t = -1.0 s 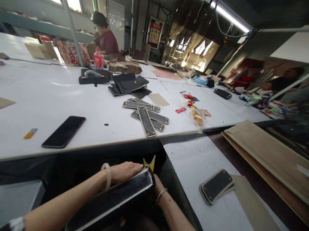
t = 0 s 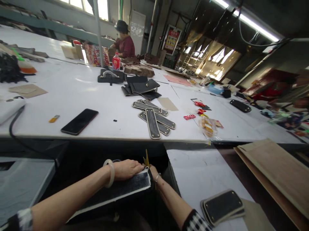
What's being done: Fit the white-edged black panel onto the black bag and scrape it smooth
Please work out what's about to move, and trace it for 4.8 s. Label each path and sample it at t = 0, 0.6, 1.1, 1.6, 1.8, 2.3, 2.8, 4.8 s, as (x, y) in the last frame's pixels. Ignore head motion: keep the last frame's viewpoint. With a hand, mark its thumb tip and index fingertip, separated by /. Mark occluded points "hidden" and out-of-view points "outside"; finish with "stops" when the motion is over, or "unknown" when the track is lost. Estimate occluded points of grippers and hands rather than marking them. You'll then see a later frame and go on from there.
yellow scraper with curved notch: (147, 162) (157, 172) (154, 171) (153, 173) (155, 175) (151, 183) (165, 172) hidden
black handbag: (118, 194) (119, 189) (120, 189) (120, 191) (121, 191) (116, 194) (114, 190) (111, 194)
left hand: (143, 168)/(141, 177) (143, 167)/(143, 148) (144, 167)/(148, 162) (144, 167)/(146, 166) (145, 167)/(146, 169) (145, 163)/(148, 170) (146, 167)/(143, 172) (66, 193)/(84, 181)
right hand: (146, 161)/(145, 166) (156, 159)/(162, 169) (149, 156)/(156, 162) (148, 158)/(155, 163) (149, 160)/(156, 166) (148, 167)/(154, 175) (167, 160)/(157, 174) unknown

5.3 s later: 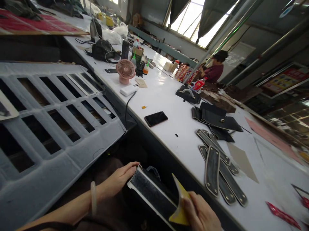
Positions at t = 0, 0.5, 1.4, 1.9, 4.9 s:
yellow scraper with curved notch: hidden (147, 167) (149, 167) (150, 178) (121, 199)
black handbag: (154, 198) (152, 192) (151, 189) (155, 196) (160, 200)
left hand: (136, 167)/(142, 165) (135, 165)/(126, 148) (138, 167)/(143, 161) (138, 168)/(145, 165) (142, 158)/(144, 160)

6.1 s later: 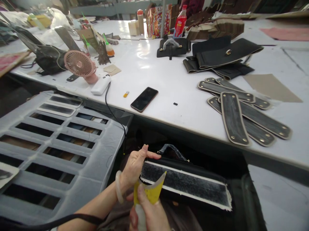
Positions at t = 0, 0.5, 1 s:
yellow scraper with curved notch: (145, 199) (150, 194) hidden
black handbag: (183, 184) (190, 183) (171, 183)
left hand: (147, 145)/(160, 159) (155, 146)/(161, 156) (134, 156)/(147, 151)

